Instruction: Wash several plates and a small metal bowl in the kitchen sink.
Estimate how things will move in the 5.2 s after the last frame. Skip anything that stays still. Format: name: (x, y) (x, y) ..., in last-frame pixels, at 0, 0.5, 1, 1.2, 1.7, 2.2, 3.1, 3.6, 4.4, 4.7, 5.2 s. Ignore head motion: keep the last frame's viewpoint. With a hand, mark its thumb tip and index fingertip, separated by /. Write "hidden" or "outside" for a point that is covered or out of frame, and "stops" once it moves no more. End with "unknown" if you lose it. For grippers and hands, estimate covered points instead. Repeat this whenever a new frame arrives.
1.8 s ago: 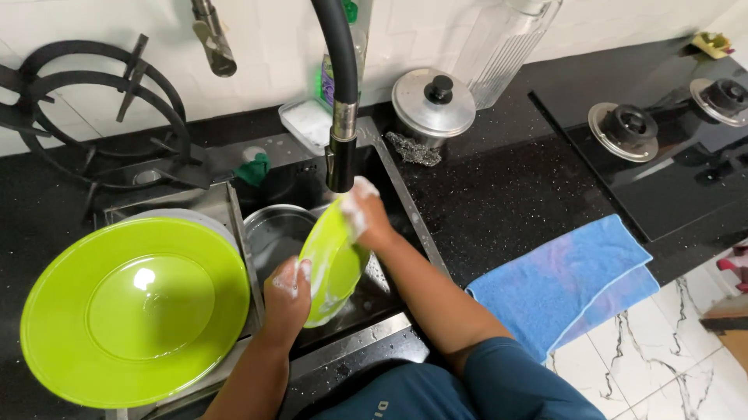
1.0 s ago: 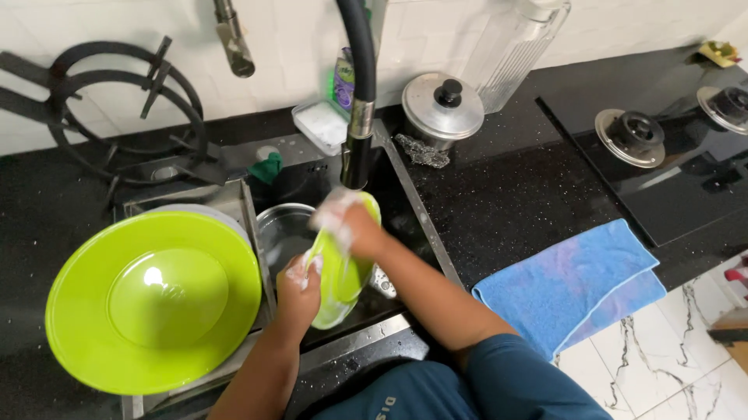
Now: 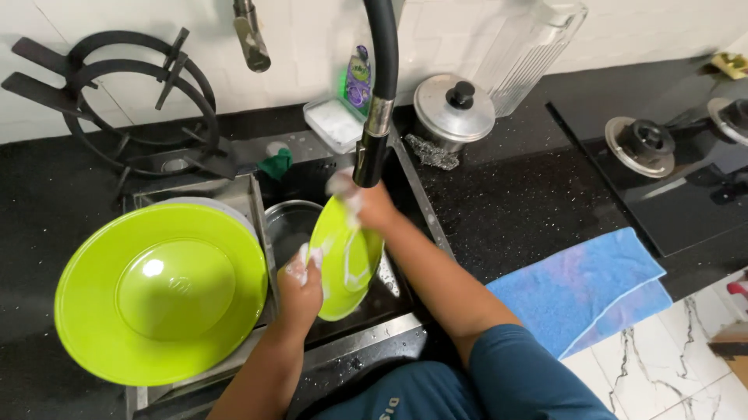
small green plate: (346, 257) (342, 260) (346, 263) (346, 268) (343, 265) (344, 266) (345, 258) (345, 260) (338, 246) (321, 234) (313, 220)
yellow sponge: (351, 208) (342, 215) (349, 214) (350, 218) (351, 213) (350, 217) (355, 212) (354, 213) (371, 209) (337, 223) (374, 222)
left hand: (317, 257)/(321, 253) (314, 259)/(317, 256) (319, 256)/(322, 255) (320, 256)/(326, 251) (319, 257)/(323, 257) (319, 256)/(324, 258) (317, 257)/(320, 257) (318, 255)/(320, 254) (291, 253)/(300, 245) (266, 252)/(269, 239) (259, 253)/(260, 238)
right hand: (338, 194)/(334, 186) (322, 195)/(326, 193) (328, 187)/(331, 187) (321, 187)/(328, 193) (329, 183)/(335, 193) (325, 182)/(331, 196) (326, 183)/(330, 185) (327, 184)/(327, 186) (363, 182)/(357, 173) (318, 234)/(326, 206) (365, 228)/(359, 207)

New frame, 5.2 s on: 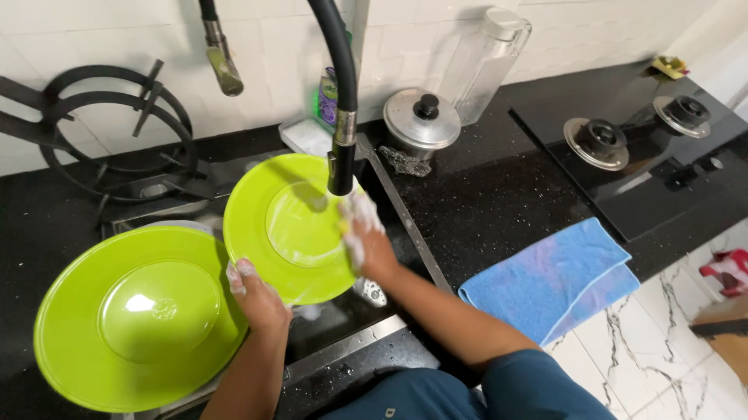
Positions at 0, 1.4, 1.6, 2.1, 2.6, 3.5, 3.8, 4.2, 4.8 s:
small green plate: (296, 229) (333, 257) (332, 254) (334, 257) (332, 257) (330, 253) (332, 261) (327, 257) (337, 251)
yellow sponge: (351, 224) (297, 140) stops
metal tap handle: (224, 71) (221, 55) (221, 57) (219, 55) (221, 75) stops
left hand: (243, 264)/(245, 249) (287, 253)/(288, 245) (289, 250)/(295, 241) (295, 251)/(302, 241) (296, 251)/(297, 238) (295, 250)/(288, 237) (297, 259)/(294, 247) (293, 256)/(295, 245) (293, 250)/(298, 246)
right hand: (346, 232)/(339, 213) (207, 53)/(199, 35) (202, 49)/(198, 46) (210, 62)/(196, 45) (301, 155)/(304, 129) (308, 215)/(316, 199) (318, 222)/(327, 208) (315, 222)/(323, 202) (293, 253)/(291, 220)

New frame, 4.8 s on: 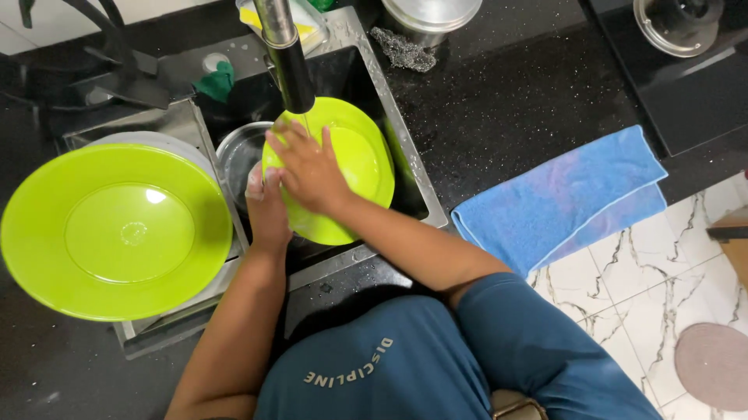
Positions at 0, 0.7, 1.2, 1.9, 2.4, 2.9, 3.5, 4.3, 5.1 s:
small green plate: (330, 170) (314, 163) (309, 165) (312, 158) (304, 155) (313, 162) (329, 175) (323, 166) (319, 158)
left hand: (277, 168)/(283, 163) (257, 171)/(262, 154) (247, 173)/(255, 156) (246, 170)/(252, 156) (243, 174)/(252, 159) (264, 172)/(271, 164) (276, 180)/(284, 177) (289, 169)/(254, 138) (339, 153)/(303, 114)
right hand: (278, 171)/(272, 130) (309, 143)/(320, 107) (308, 160)/(314, 119) (266, 200)/(257, 152) (294, 219)/(295, 168) (330, 111)/(345, 82) (261, 150)/(248, 137) (381, 129)/(373, 133) (380, 141)/(372, 138)

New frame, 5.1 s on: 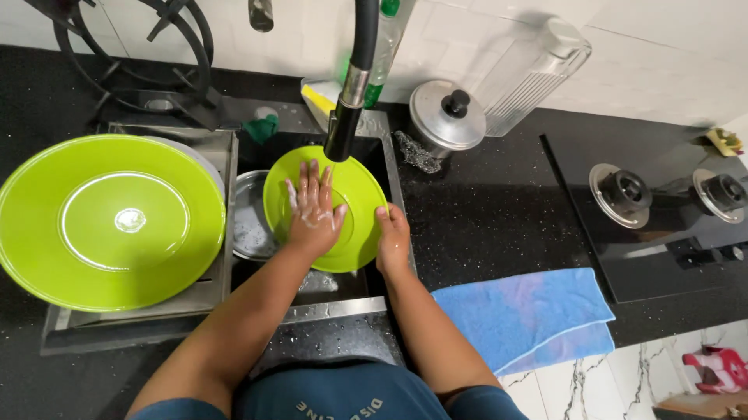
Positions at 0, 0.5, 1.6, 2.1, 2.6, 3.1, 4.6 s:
small green plate: (326, 209) (342, 209) (337, 214) (335, 207) (329, 192) (317, 216) (309, 210)
left hand: (345, 207)/(327, 167) (313, 161)/(296, 161) (346, 186)/(326, 165) (281, 201)/(291, 199) (315, 178)/(327, 177) (265, 205)/(288, 201) (276, 207)/(283, 199)
right hand: (381, 208)/(375, 206) (367, 218)/(365, 217) (366, 225)/(366, 221) (376, 224)/(373, 221) (345, 229)/(347, 223) (309, 210)/(322, 181) (306, 191)/(314, 174)

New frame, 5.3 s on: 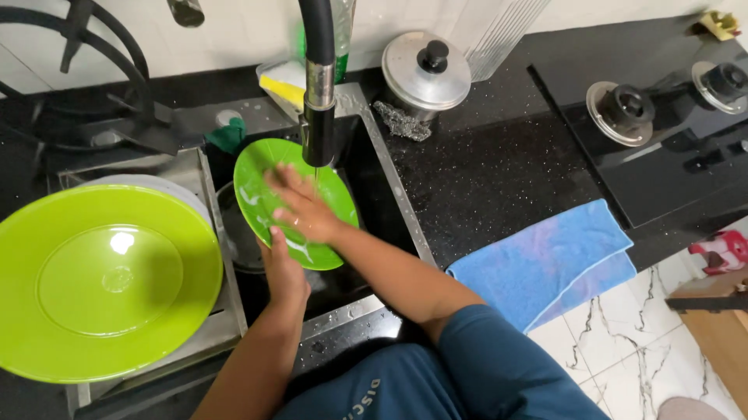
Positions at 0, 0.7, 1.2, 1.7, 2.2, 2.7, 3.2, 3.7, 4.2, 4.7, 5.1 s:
small green plate: (296, 204) (296, 203) (292, 203) (277, 191) (285, 202) (300, 213) (304, 214) (296, 213) (333, 203) (328, 196) (328, 192)
left hand: (273, 230)/(265, 215) (274, 231)/(267, 216) (277, 233)/(269, 217) (273, 236)/(265, 219) (272, 235)/(264, 218) (267, 233)/(268, 219) (272, 232)/(272, 218) (258, 237)/(263, 224) (274, 230)/(286, 219) (260, 229)/(276, 218) (253, 225)/(265, 216)
right hand: (276, 211)/(272, 173) (308, 186)/(317, 157) (306, 189)/(314, 162) (295, 196)/(309, 160) (302, 195)/(312, 162) (301, 197)/(306, 166) (309, 188)/(316, 160) (321, 190)/(337, 161) (389, 175)/(394, 153) (388, 176)/(397, 138) (282, 192)/(275, 137)

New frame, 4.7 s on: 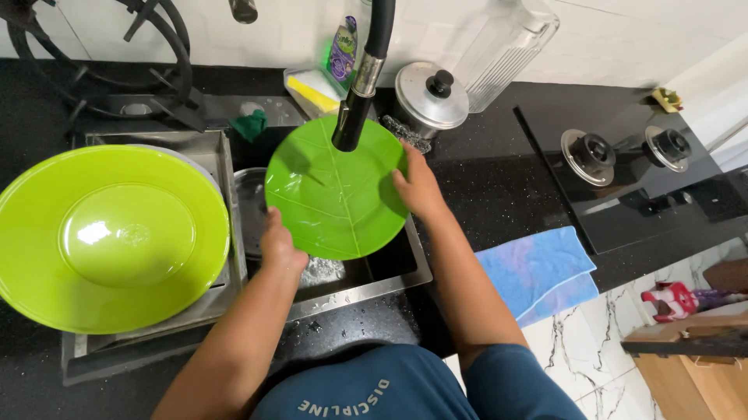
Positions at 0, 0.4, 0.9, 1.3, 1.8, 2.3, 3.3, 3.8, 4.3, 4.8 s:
small green plate: (338, 187) (337, 185) (301, 179) (334, 200) (306, 181) (315, 186) (308, 188) (321, 192) stops
left hand: (272, 209)/(285, 203) (266, 204)/(277, 199) (245, 212)/(256, 201) (272, 219)/(283, 216) (251, 210)/(262, 200) (260, 215)/(268, 206) (253, 211)/(266, 202) (262, 212)/(275, 202) stops
right hand: (395, 173)/(405, 143) (302, 173)/(304, 125) (330, 203)/(323, 165) (275, 217)/(259, 183) (324, 183)/(331, 142) (304, 252)/(283, 221) (323, 250)/(304, 219) (301, 169)/(309, 127) (280, 188)/(271, 151) (325, 162)/(324, 127)

